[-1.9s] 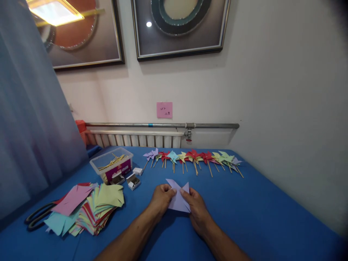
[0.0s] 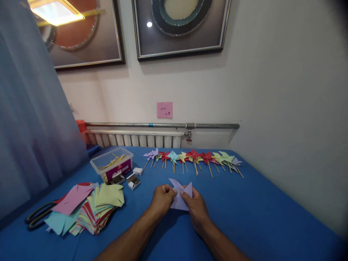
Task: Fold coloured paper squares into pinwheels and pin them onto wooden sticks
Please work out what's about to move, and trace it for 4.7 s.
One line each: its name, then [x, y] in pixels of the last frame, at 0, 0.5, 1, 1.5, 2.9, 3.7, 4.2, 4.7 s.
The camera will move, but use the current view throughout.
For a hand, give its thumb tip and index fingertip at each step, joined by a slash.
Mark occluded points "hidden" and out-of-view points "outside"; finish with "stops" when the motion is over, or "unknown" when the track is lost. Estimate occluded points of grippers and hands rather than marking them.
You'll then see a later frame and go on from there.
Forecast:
purple paper pinwheel: [181, 195] [179, 197] [180, 198] [179, 197] [172, 190] [176, 194] stops

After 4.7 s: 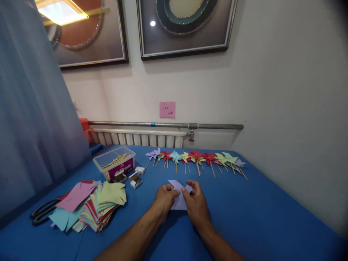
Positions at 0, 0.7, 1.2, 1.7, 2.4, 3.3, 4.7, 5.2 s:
right hand: [182, 186]/[185, 181] [182, 185]/[186, 178] [179, 187]/[178, 191] [179, 189]/[178, 192] [179, 188]/[177, 191] [175, 192]/[176, 195] [178, 190]/[179, 194] [177, 190]/[178, 194]

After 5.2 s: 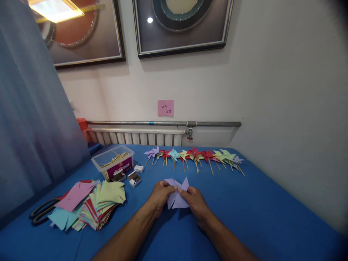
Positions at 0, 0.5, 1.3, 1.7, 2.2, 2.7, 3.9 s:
purple paper pinwheel: [177, 194] [185, 186] [182, 187] [181, 189] [179, 189] [182, 187] [177, 191]
left hand: [177, 187]/[176, 188] [175, 194]/[182, 189] [179, 191]/[179, 194] [177, 190]/[175, 194] [175, 191]/[173, 195] [174, 186]/[172, 189] unknown
right hand: [175, 187]/[177, 191] [182, 183]/[184, 186] [179, 184]/[179, 186] [178, 186]/[177, 186] [177, 187]/[176, 191] [179, 185]/[179, 186] [175, 188]/[176, 189]

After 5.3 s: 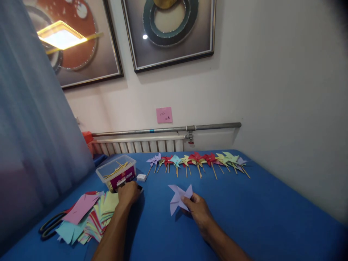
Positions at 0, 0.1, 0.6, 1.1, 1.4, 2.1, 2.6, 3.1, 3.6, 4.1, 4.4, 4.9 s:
purple paper pinwheel: [181, 198] [180, 198] [180, 198] [182, 197] [186, 193] [186, 194] [186, 194] [185, 194] [186, 193] [185, 193] [184, 192] [183, 195]
small metal pin: hidden hidden hidden hidden hidden hidden [162, 199] [167, 197] [172, 196] [179, 194] hidden hidden
left hand: [137, 188]/[137, 191] [136, 188]/[136, 191] [137, 187]/[136, 192] [141, 183]/[140, 184] [160, 196]/[161, 199] [161, 200]/[164, 202] [156, 194]/[159, 196] [160, 198]/[162, 202] [159, 196]/[161, 199] [176, 193]/[176, 195] [179, 197]/[181, 198] [177, 196]/[180, 199]
right hand: [180, 195]/[180, 197] [179, 195]/[180, 196] [179, 195]/[180, 196] [180, 194]/[182, 196] [184, 190]/[186, 193] [184, 191]/[185, 193] [185, 191]/[185, 192] [183, 191]/[185, 193] [185, 191]/[185, 193] [183, 191]/[184, 192] [181, 191]/[181, 192] [179, 193]/[179, 193]

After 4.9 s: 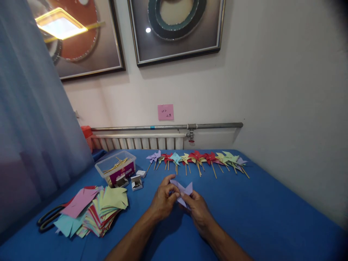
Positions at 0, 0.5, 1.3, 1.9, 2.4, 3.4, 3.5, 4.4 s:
right hand: [179, 190]/[178, 191] [178, 190]/[178, 194] [179, 191]/[178, 191] [179, 191]/[179, 193] [178, 191]/[177, 192] [177, 193]/[177, 191] [177, 193]/[177, 192] [175, 197]/[177, 193]

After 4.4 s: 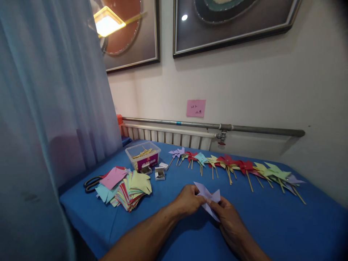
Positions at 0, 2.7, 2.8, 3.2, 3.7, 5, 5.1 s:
purple paper pinwheel: [208, 199] [211, 191] [212, 192] stops
wooden stick: hidden [179, 176] [181, 185] [185, 197] [189, 211] stops
left hand: [207, 200]/[211, 201] [183, 167]/[183, 174] [186, 170]/[186, 177] [195, 184]/[193, 186] [206, 200]/[203, 202] stops
right hand: [203, 199]/[203, 195] [210, 190]/[210, 190] [210, 190]/[211, 190] [210, 190]/[211, 190] [210, 191]/[211, 192] stops

